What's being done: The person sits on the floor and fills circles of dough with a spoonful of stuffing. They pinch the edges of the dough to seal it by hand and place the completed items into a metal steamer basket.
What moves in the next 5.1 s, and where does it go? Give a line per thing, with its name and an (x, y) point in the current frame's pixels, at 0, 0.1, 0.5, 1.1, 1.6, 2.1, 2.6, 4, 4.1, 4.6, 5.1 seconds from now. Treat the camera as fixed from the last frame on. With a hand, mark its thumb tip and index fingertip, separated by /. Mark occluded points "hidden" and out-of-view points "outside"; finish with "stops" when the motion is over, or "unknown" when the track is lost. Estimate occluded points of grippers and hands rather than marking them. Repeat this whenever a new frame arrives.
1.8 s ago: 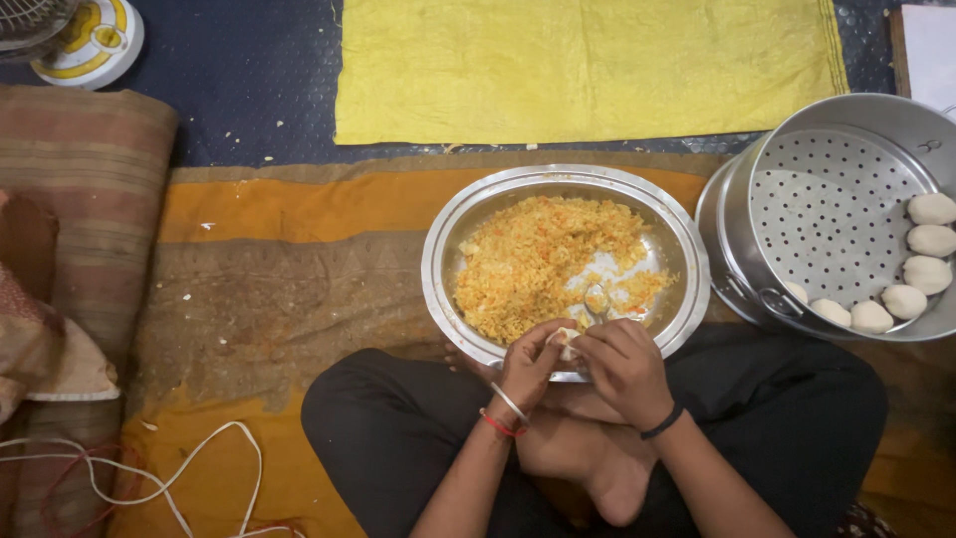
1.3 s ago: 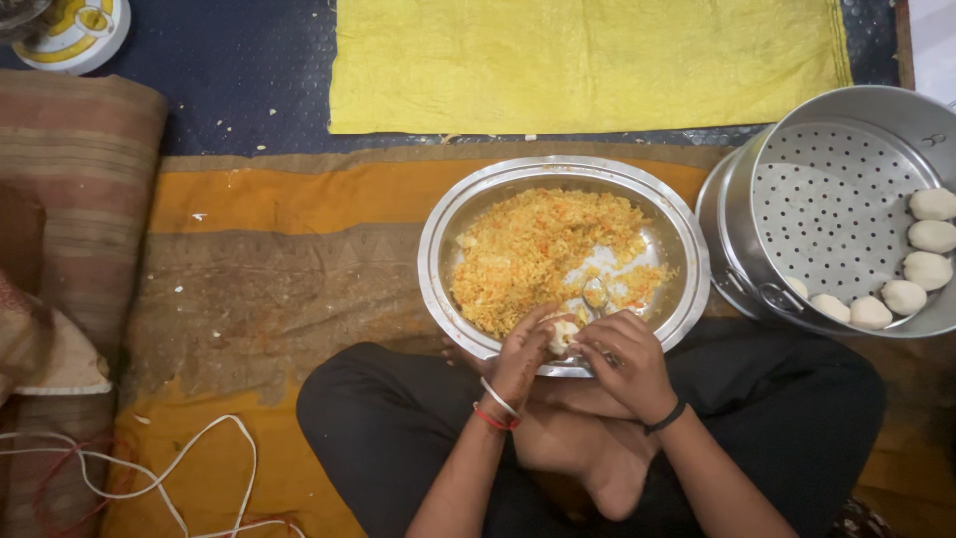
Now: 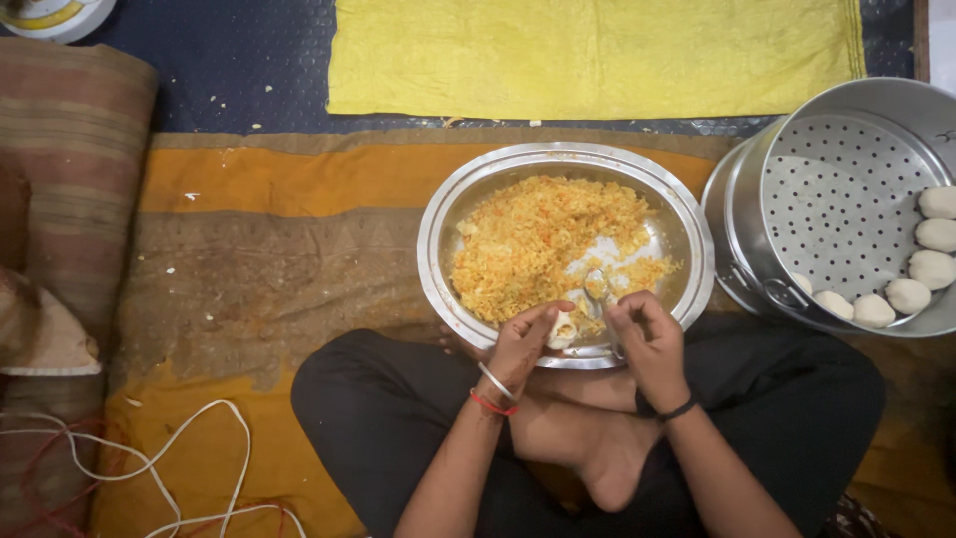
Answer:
left hand: (552, 310)/(571, 309) (551, 306)/(571, 305) (553, 312)/(566, 307) (559, 322)/(577, 319) (546, 308)/(579, 319) (553, 314)/(580, 316) (554, 319)/(572, 334) (569, 329)/(592, 315) (567, 329)/(588, 315) (542, 313)/(566, 303) (531, 308)/(559, 304)
right hand: (611, 309)/(614, 313) (607, 326)/(599, 309) (570, 342)/(573, 328) (572, 344)/(575, 330) (571, 349)/(568, 328) (577, 340)/(576, 334) (570, 358)/(564, 344) (600, 338)/(614, 286) (617, 325)/(625, 275) (613, 316)/(612, 291) (628, 306)/(622, 292)

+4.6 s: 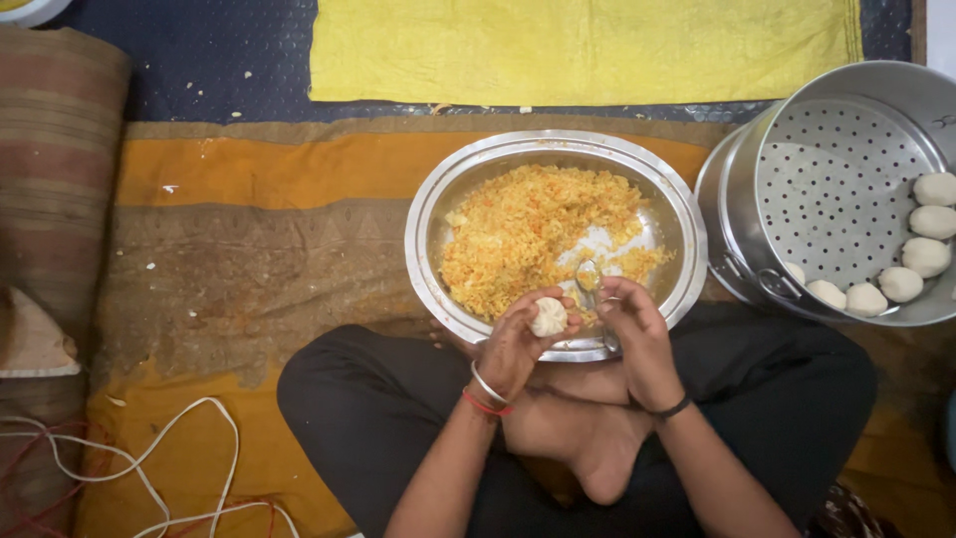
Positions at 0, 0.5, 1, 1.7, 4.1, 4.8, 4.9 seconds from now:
stuffed white dumpling: (548, 317) (544, 317) (603, 310) (877, 185) (760, 221) stops
white dough wrapper: hidden hidden outside outside outside (563, 369) (564, 360)
left hand: (533, 305)/(557, 294) (521, 300)/(550, 295) (514, 303)/(539, 274) (522, 309)/(527, 266) (534, 305)/(539, 289) (564, 353)/(589, 338) (561, 345)/(589, 336)
right hand: (605, 307)/(604, 281) (620, 297)/(613, 282) (599, 312)/(583, 285) (840, 199)/(873, 179) (951, 303)/outside (574, 348)/(561, 306) (573, 345)/(562, 304)

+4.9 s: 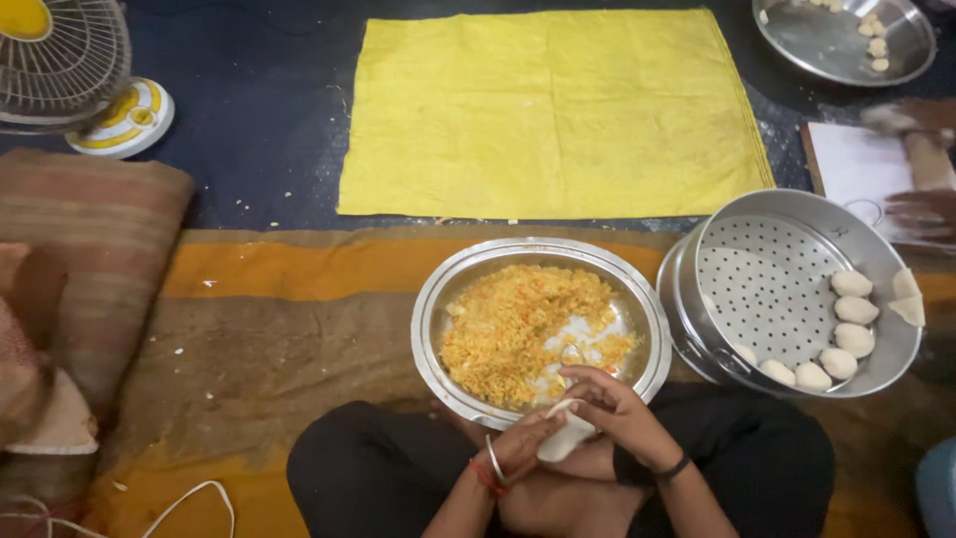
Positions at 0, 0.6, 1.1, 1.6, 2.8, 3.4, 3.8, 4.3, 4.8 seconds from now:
white dough wrapper: (566, 430) (539, 397) (560, 386) (595, 420) (560, 412) (547, 399) (496, 377) (506, 378) (510, 377)
small metal spoon: (575, 360) (575, 360) (575, 360) (575, 360) (575, 360) (575, 360) (566, 396) (651, 315) (639, 320)
left hand: (562, 413)/(586, 407) (525, 385)/(552, 370) (530, 380)/(556, 375) (536, 379)/(578, 378) (557, 399)/(571, 386) (537, 388)/(554, 379) (481, 366)/(492, 358) (489, 368)/(501, 361) (492, 368)/(501, 362)
right hand: (573, 408)/(560, 374) (556, 397)/(548, 389) (597, 369)/(588, 363) (609, 391)/(594, 382) (576, 389)/(572, 390) (599, 372)/(587, 369) (579, 400)/(562, 390) (652, 305)/(654, 311) (633, 315)/(628, 313)

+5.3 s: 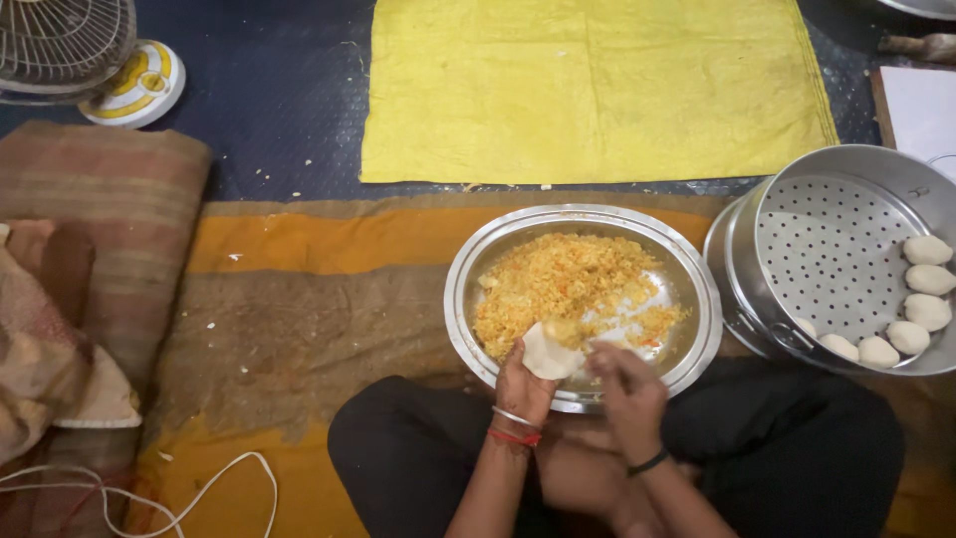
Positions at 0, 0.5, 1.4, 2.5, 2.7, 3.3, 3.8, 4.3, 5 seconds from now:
white dough wrapper: (551, 351) (534, 346) (537, 364) (559, 388) (558, 382) (560, 385) (564, 392) (561, 389) (557, 382)
small metal spoon: (586, 345) (547, 365) (602, 358) (585, 335) stops
left hand: (517, 341)/(542, 329) (496, 335)/(521, 322) (514, 346)/(523, 337) (563, 370)/(574, 367) (560, 362)/(566, 357) (564, 371)/(567, 362) (567, 382)/(571, 376) (562, 376)/(567, 368) (560, 377)/(564, 366)
right hand: (601, 360)/(599, 349) (560, 402)/(551, 377) (610, 403)/(595, 353) (588, 386)/(584, 371) (591, 383)/(588, 371) (590, 380)/(590, 369) (589, 386)/(589, 366) (587, 388)/(585, 368) (584, 389)/(584, 373)

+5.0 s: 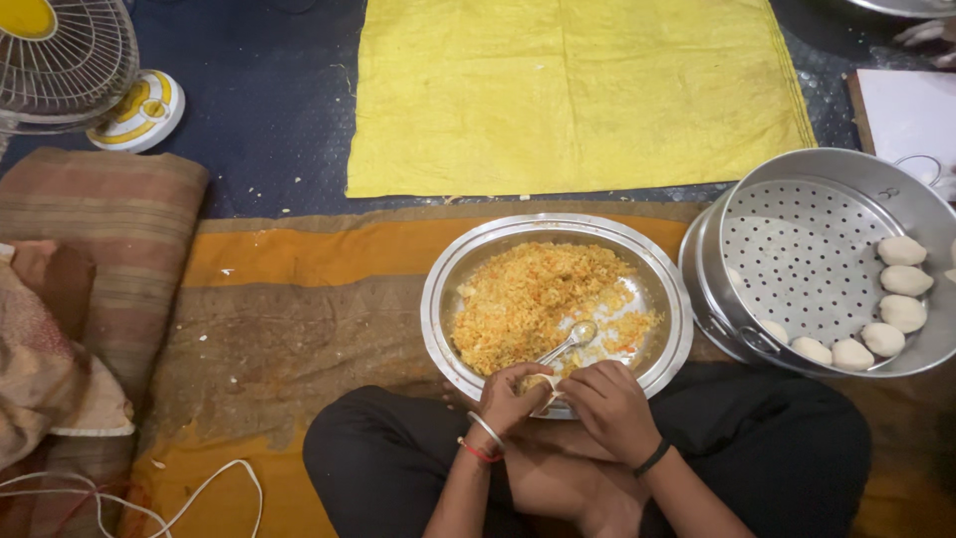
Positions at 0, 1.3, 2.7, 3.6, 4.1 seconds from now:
white dough wrapper: (541, 392) (553, 382) (557, 381) (567, 377) (568, 386)
left hand: (547, 387)/(551, 375) (549, 371)/(563, 366) (551, 373)/(563, 361) (560, 368)/(568, 358) (562, 377)/(571, 370)
right hand: (564, 398)/(564, 381) (574, 394)/(571, 379) (579, 394)/(574, 380) (576, 380)/(579, 370) (576, 382)/(581, 366)

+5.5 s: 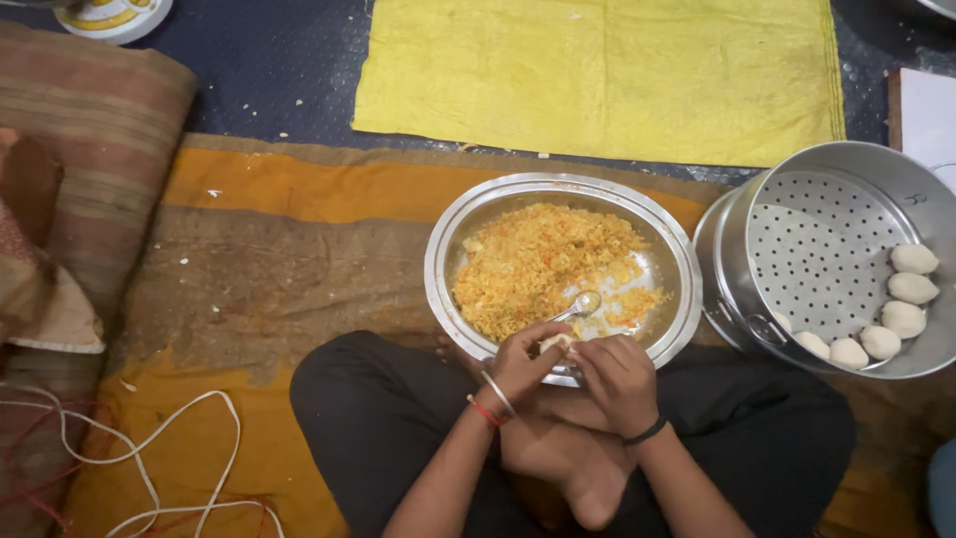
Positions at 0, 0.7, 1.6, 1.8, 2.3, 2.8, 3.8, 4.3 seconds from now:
white dough wrapper: (560, 348) (564, 359) (559, 355) (563, 357) (566, 354) (565, 351) (555, 354) (549, 365)
left hand: (562, 345)/(566, 334) (558, 343)/(572, 341) (548, 335)/(567, 342) (556, 333)/(571, 348) (551, 338)/(571, 330) (553, 336)/(565, 315) (542, 333)/(570, 321) (532, 325)/(562, 332)
right hand: (576, 355)/(580, 345) (567, 373)/(572, 346) (580, 368)/(575, 354) (574, 363)/(583, 346) (578, 360)/(578, 349) (582, 359)/(580, 348) (569, 358)/(572, 352) (556, 375)/(556, 356)

